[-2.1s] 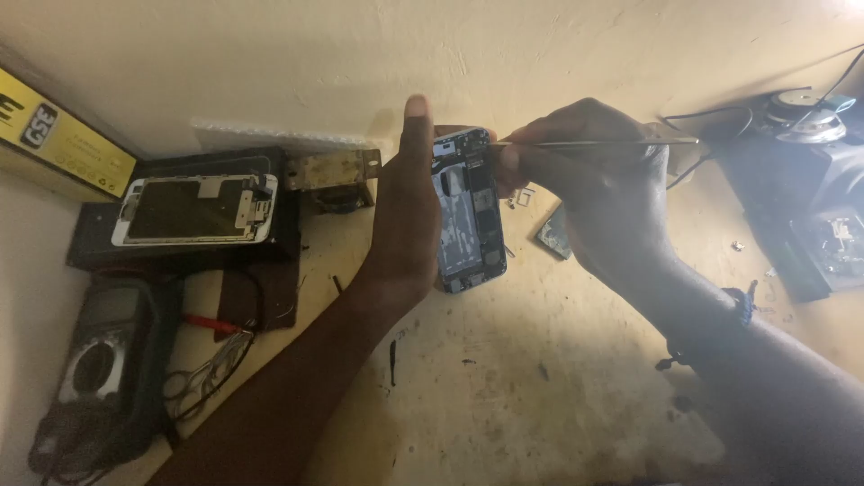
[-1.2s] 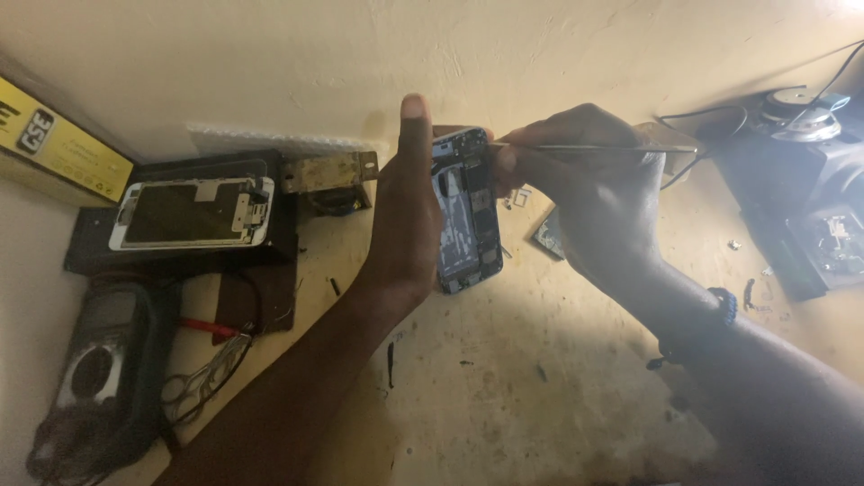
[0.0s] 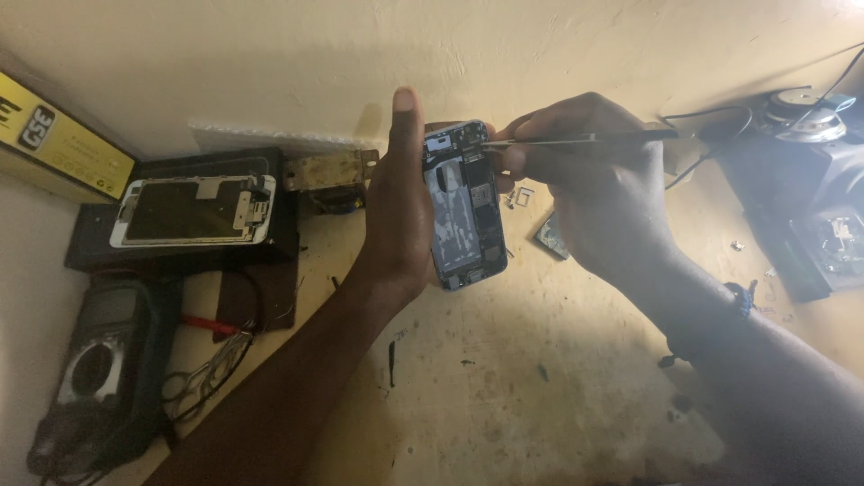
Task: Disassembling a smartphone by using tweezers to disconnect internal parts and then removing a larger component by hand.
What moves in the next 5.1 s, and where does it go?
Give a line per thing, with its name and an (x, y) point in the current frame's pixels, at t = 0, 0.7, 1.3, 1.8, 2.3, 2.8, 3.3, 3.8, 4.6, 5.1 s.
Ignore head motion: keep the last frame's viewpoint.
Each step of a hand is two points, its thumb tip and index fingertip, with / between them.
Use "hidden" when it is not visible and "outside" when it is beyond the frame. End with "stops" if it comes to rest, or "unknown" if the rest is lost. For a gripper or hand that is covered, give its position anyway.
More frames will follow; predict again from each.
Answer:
metal tweezers: (581, 139) (584, 150) (582, 139) (588, 133) (593, 136) (600, 137) (605, 140) (610, 139) (618, 137) (617, 147)
left hand: (402, 99)/(494, 138) (403, 97)/(499, 140) (406, 97)/(498, 140) (476, 143)/(505, 140) (490, 167)/(499, 143) (490, 165)/(496, 141) (496, 161)/(505, 141) (493, 165)/(497, 137) stops
right hand: (504, 161)/(527, 139) (504, 155)/(525, 142) (507, 161)/(530, 136) (515, 161)/(536, 136) (517, 165)/(539, 140) (519, 165)/(542, 139) (517, 162)/(545, 140) (524, 145)/(552, 132) (521, 165)/(550, 136) (509, 156)/(528, 142)

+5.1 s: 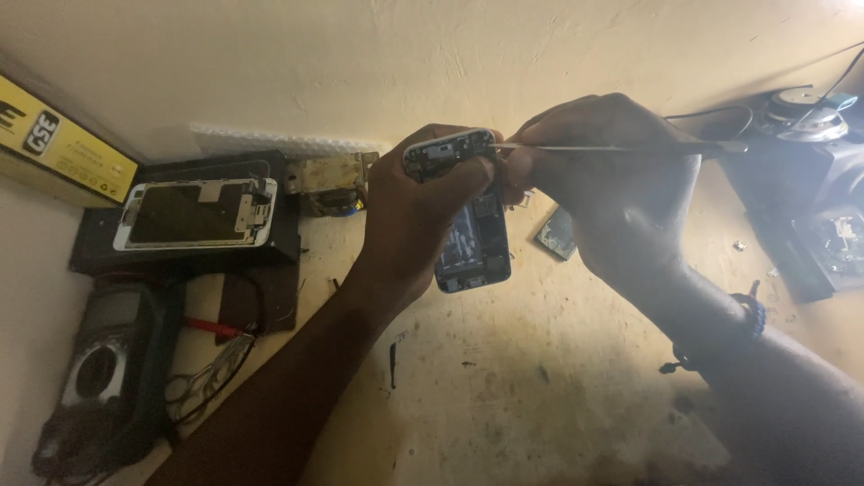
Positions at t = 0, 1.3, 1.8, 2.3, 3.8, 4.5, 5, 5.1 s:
metal tweezers: (616, 149) (611, 166) (612, 165) (610, 164) stops
right hand: (508, 158)/(527, 144) (508, 161)/(517, 158) (510, 159)/(521, 163) (510, 165)/(522, 155) (512, 165)/(513, 174) (513, 162)/(527, 150) (509, 169)/(517, 152) (521, 170)/(522, 154)

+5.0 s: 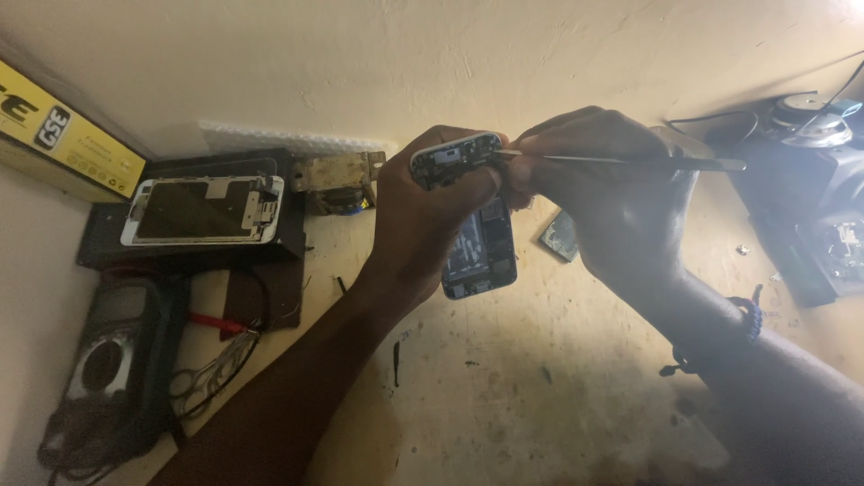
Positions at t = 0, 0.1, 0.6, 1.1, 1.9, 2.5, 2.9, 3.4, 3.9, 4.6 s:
metal tweezers: (618, 159) (618, 160) (620, 152) (623, 159) (622, 164) (612, 175) (609, 177) (615, 173) (625, 124) (627, 128)
right hand: (518, 169)/(527, 153) (530, 170)/(532, 154) (514, 161)/(531, 151) (515, 161)/(519, 173) (527, 173)/(530, 153) (512, 168)/(519, 166) (507, 179)/(518, 167) (509, 174)/(522, 167) (533, 151)/(552, 137) (530, 157)/(546, 136)

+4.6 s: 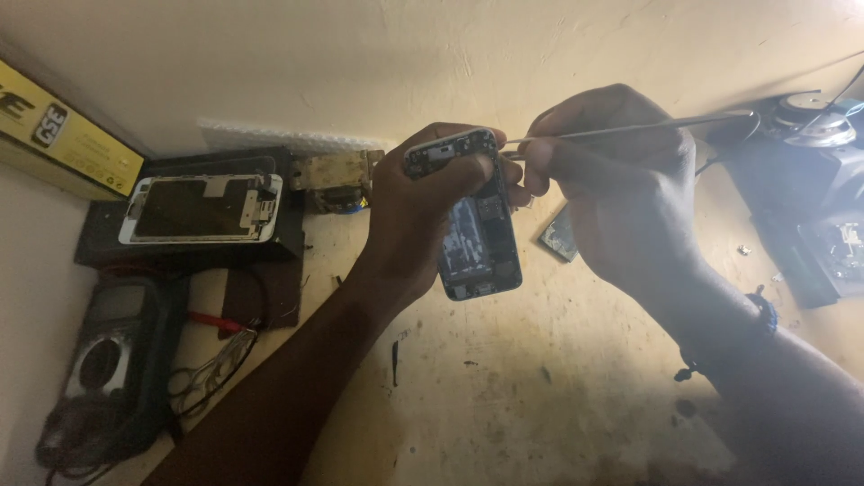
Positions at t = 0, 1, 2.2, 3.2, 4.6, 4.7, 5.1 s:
opened smartphone body: (470, 215) (472, 206) (476, 205) (484, 213) (483, 222) stops
metal tweezers: (628, 127) (619, 135) (618, 144) (619, 149) (606, 158) (609, 150) (611, 148)
left hand: (489, 169)/(503, 146) (486, 163)/(506, 128) (486, 159)/(500, 120) (489, 164)/(502, 129) (499, 185)/(506, 146) (493, 181)/(504, 139) (495, 181)/(501, 128)
right hand: (529, 156)/(546, 135) (519, 146)/(529, 145) (527, 145)/(541, 135) (517, 149)/(518, 161) (514, 160)/(526, 160) (515, 154)/(531, 152) (518, 153)/(531, 147)

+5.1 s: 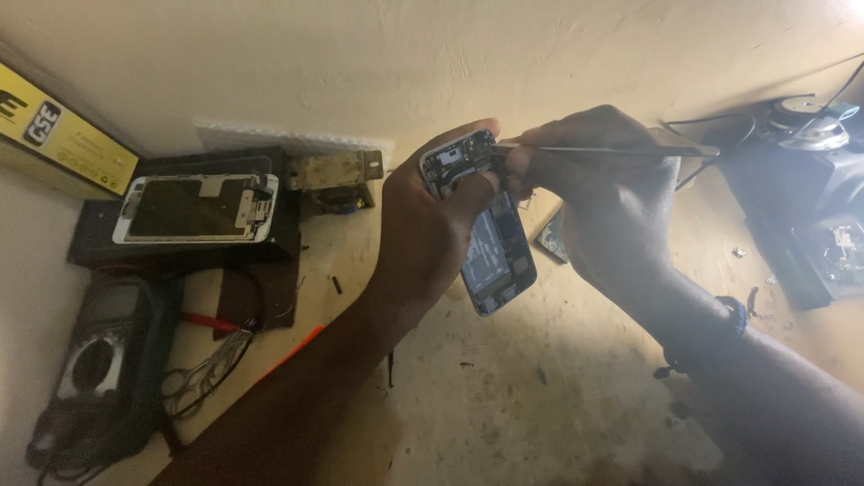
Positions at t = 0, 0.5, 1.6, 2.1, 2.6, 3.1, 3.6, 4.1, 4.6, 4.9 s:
metal tweezers: (606, 150) (608, 149) (616, 152) (617, 132) (616, 133) (617, 135) (614, 138) (612, 143) (605, 152) (605, 155)
right hand: (513, 155)/(526, 149) (515, 153)/(526, 146) (516, 153)/(516, 151) (524, 145)/(548, 137) (517, 149)/(548, 140) (522, 154)/(553, 139) (517, 155)/(544, 141) (511, 158)/(538, 147) (515, 168)/(544, 150) (511, 171)/(535, 155)

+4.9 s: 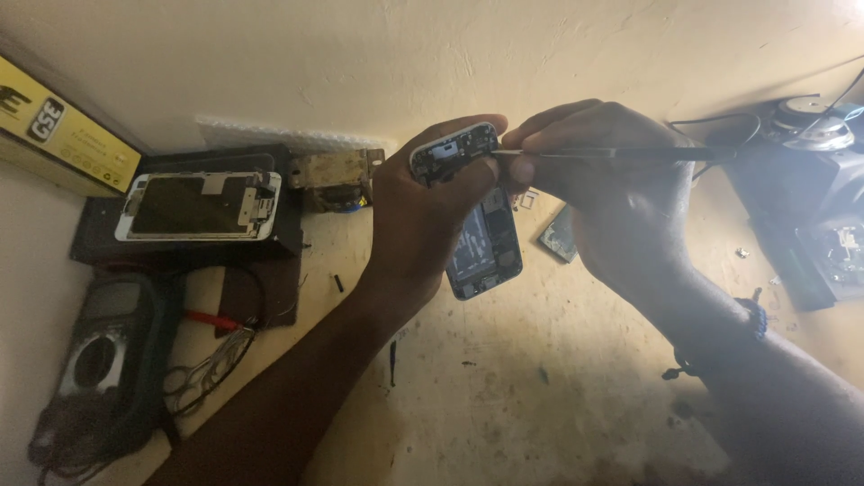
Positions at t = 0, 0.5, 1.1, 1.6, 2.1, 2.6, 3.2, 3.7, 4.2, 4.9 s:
metal tweezers: (610, 153) (609, 148) (617, 153) (616, 151) (617, 152) (619, 155) (633, 160) (630, 169) (623, 179) (638, 157)
right hand: (515, 168)/(539, 152) (526, 169)/(543, 154) (522, 179)/(540, 163) (518, 181)/(543, 163) (518, 181)/(544, 161) (518, 182)/(541, 166) (521, 181)/(551, 167) (524, 173)/(540, 175) (525, 170)/(532, 175) (537, 167)/(552, 157)

